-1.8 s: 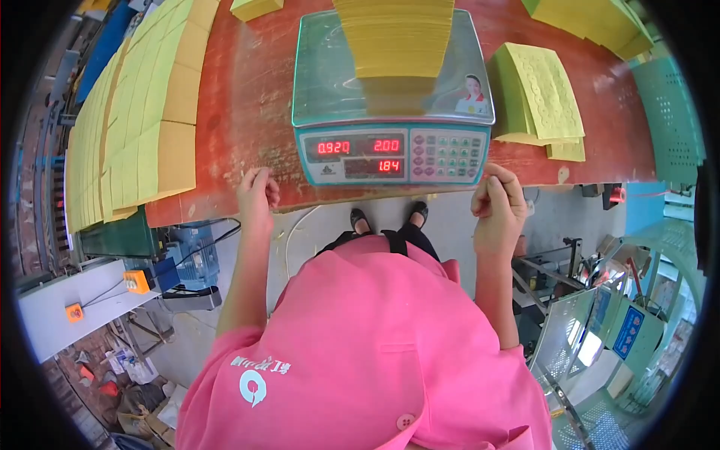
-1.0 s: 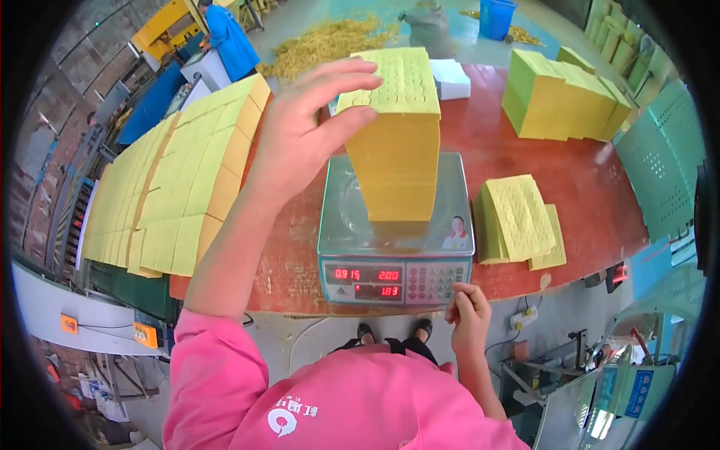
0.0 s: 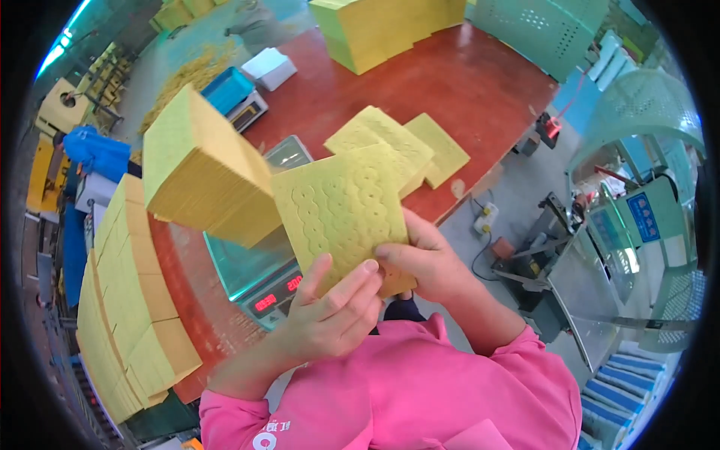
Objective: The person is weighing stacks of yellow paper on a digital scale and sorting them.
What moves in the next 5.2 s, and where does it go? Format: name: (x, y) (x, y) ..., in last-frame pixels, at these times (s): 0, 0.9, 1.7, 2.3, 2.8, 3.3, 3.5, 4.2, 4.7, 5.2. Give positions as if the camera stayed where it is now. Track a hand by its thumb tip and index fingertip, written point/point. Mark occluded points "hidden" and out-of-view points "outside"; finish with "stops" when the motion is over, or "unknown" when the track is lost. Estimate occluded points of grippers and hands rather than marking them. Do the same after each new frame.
tall yellow paper stack: (208, 169) (208, 169) (223, 174) (223, 226) (223, 202) (292, 66) (296, 66) (320, 46) (315, 44) (313, 46)
thin bunch of yellow sheets: (343, 219) (442, 156) stops
left hand: (373, 306)/(371, 295) (216, 299)/(199, 278) (157, 145)/(182, 145) (166, 212)/(193, 208) (150, 221)/(172, 207) (241, 71)/(253, 67) (262, 62)/(272, 67) (304, 32)/(301, 55) (310, 25)/(318, 42) (202, 186)/(180, 185)
right hand: (389, 243)/(367, 208) (467, 129)/(462, 110) (249, 126)/(243, 131) (326, 266)/(321, 258) (316, 228)/(311, 222) (350, 72)/(336, 77) (348, 74)/(335, 79) (359, 98)/(354, 97) (353, 90)/(349, 87) (391, 66)/(375, 61)

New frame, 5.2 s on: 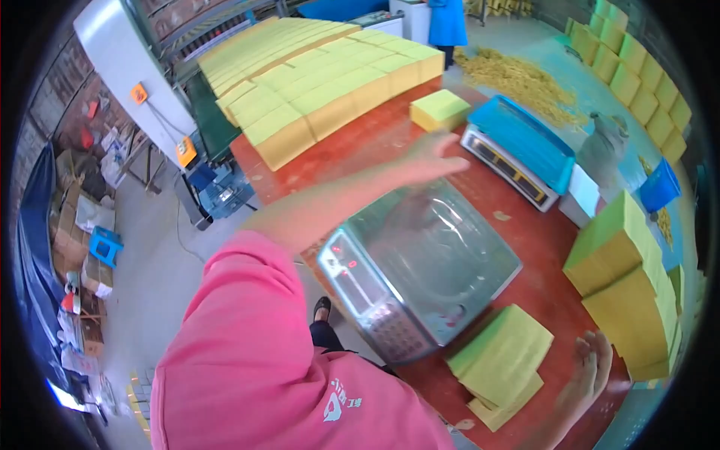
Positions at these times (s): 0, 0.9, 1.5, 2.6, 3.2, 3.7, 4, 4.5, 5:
yellow paper stack: (279, 137) (274, 188) (332, 195) (455, 240) stops
yellow paper stack: (324, 110) (324, 110) (324, 110) (328, 118) (299, 200) (275, 213) (270, 231) (358, 177) (494, 196)
left hand: (462, 167)/(456, 136) (274, 214)/(287, 175) (321, 182)/(360, 191) (340, 120)/(334, 94) (260, 200)/(272, 175) (245, 211)/(267, 214) (247, 234)/(264, 229) (291, 172)/(317, 157) (468, 146)/(480, 168)
right hand: (592, 352)/(598, 332) (275, 257)/(282, 245) (301, 250)/(325, 208) (322, 220)/(339, 177) (301, 206)/(324, 191) (272, 227)/(303, 216) (272, 253)/(301, 241) (388, 261)/(412, 234) (515, 248)/(504, 235)

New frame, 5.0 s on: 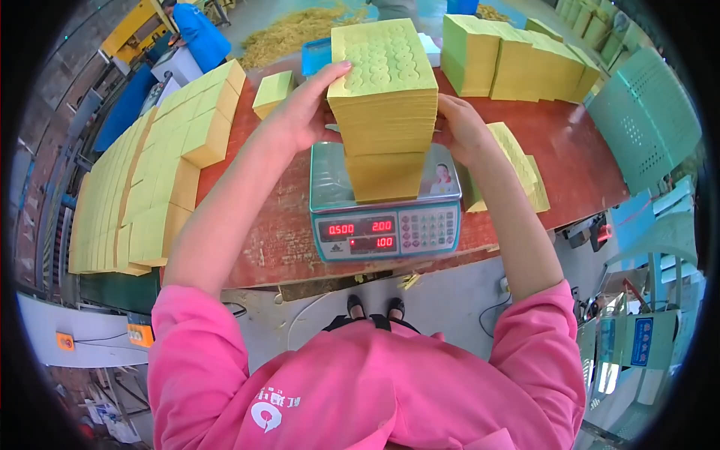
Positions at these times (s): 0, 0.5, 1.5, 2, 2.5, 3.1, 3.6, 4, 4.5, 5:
yellow paper stack: (386, 174) (386, 174) (388, 162) (386, 155) stops
thin bunch of yellow sheets: hidden hidden hidden hidden hidden (369, 59) (375, 53) (374, 49) (390, 95) (578, 167)
left hand: (348, 61)/(357, 78) (348, 68)/(357, 85) (328, 100)/(344, 98) (263, 257)/(246, 244) (262, 261)/(248, 250) (281, 189)/(270, 166) (367, 83)/(367, 66) (362, 82)/(363, 69) (361, 135)/(371, 135) (503, 239)/(505, 220)
right hand: (428, 95)/(412, 99) (426, 104)/(410, 104) (423, 87)/(409, 92) (488, 246)/(479, 242) (481, 237)/(474, 231) (481, 238)/(474, 233) (480, 237)/(475, 232) (482, 238)/(477, 234) (473, 225)/(453, 211) (571, 196)/(571, 176)

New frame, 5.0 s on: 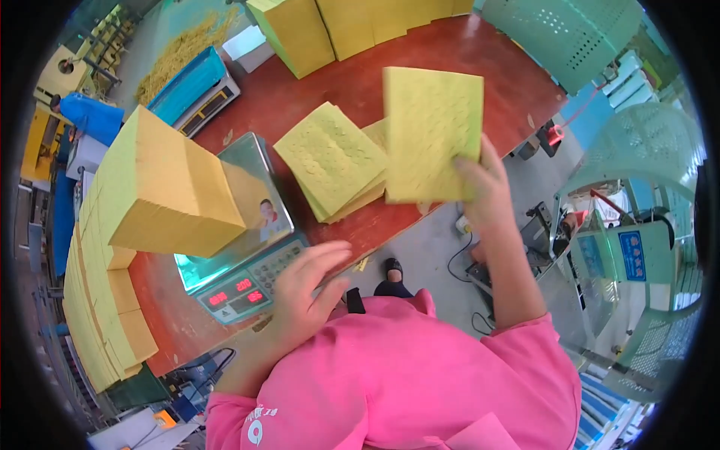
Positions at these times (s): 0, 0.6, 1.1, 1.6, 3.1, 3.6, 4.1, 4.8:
yellow paper stack: (212, 202) (212, 202) (212, 202) (212, 202) (212, 202) (212, 202) (212, 202) (229, 237)
yellow paper stack: (146, 183) (146, 183) (146, 183) (146, 183) (146, 183) (146, 183) (146, 183) (154, 235)
thin bunch of yellow sheets: (433, 135) (400, 147) (403, 153) (384, 157) (384, 157) hidden hidden hidden
left hand: (344, 278)/(343, 249) (403, 212)/(383, 196) (421, 201)/(396, 180) (256, 272)/(261, 245) (278, 286)/(258, 260) (224, 313)/(195, 292) (109, 287)/(105, 269) (123, 222)/(148, 213)
right hand: (455, 162)/(451, 130) (415, 154)/(408, 136) (448, 155)/(442, 140) (466, 151)/(464, 132) (449, 156)/(441, 128) (447, 140)/(442, 119) (352, 190)/(332, 168) (248, 257)/(248, 231)

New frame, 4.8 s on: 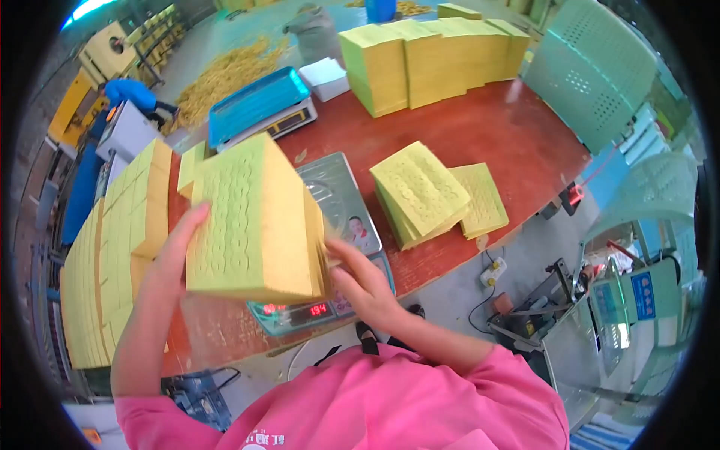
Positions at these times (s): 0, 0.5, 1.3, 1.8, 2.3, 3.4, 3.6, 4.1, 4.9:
yellow paper stack: (313, 247) (314, 256) (508, 126) (532, 103) (549, 101) (537, 85) stops
yellow paper stack: (248, 223) (241, 223) (501, 89) (538, 67) (549, 68) (538, 65) stops
yellow paper stack: hidden hidden hidden hidden hidden (154, 230) (159, 230) (179, 245) (197, 270)
yellow paper stack: hidden hidden hidden hidden hidden (134, 202) (134, 202) (134, 202) (157, 193)
left hand: (205, 201)/(227, 203) (185, 210)/(211, 204) (499, 79)/(494, 89) (539, 61)/(528, 69) (547, 61)/(534, 50) (146, 231)/(134, 232) (154, 217)/(139, 217) (192, 248)/(168, 232) (162, 178)/(155, 172)
right hand: (335, 269)/(334, 245) (346, 273)/(330, 275) (529, 122)/(518, 128) (534, 122)/(542, 113) (522, 117)/(523, 103) (250, 358)/(240, 345) (250, 349)/(242, 338) (243, 345)/(234, 339) (195, 299)/(191, 283)

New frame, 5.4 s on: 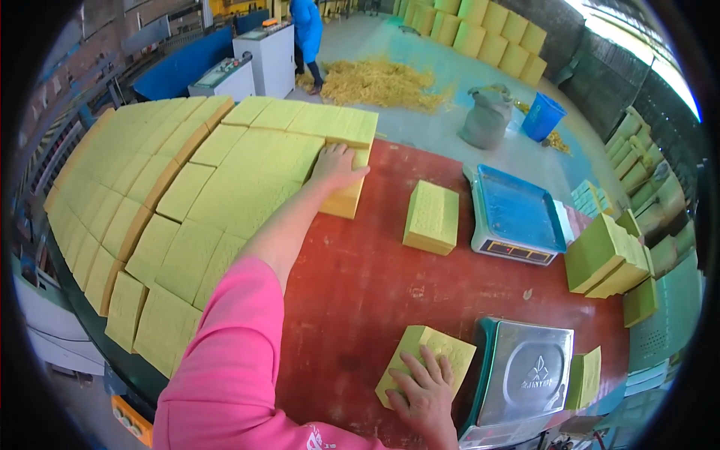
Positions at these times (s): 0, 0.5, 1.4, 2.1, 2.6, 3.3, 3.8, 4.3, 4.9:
yellow paper stack: (428, 369) (425, 393) (384, 449) (500, 435) (563, 378) (551, 389) stops
yellow paper stack: (341, 182) (372, 289) (350, 375) (350, 375) (350, 375) (380, 448) (340, 446) outside (598, 347)
left hand: (366, 170)/(352, 149) (395, 290)/(388, 254) outside/(412, 434) (471, 433)/(490, 411) (505, 407)/(509, 394) outside/(394, 433) outside/(317, 440) outside (620, 341)/(593, 323)
right hand: (391, 392)/(394, 374) (376, 420)/(384, 401) outside outside (562, 393)/(575, 368) outside/(447, 433) outside/(382, 436) outside (601, 351)/(586, 353)

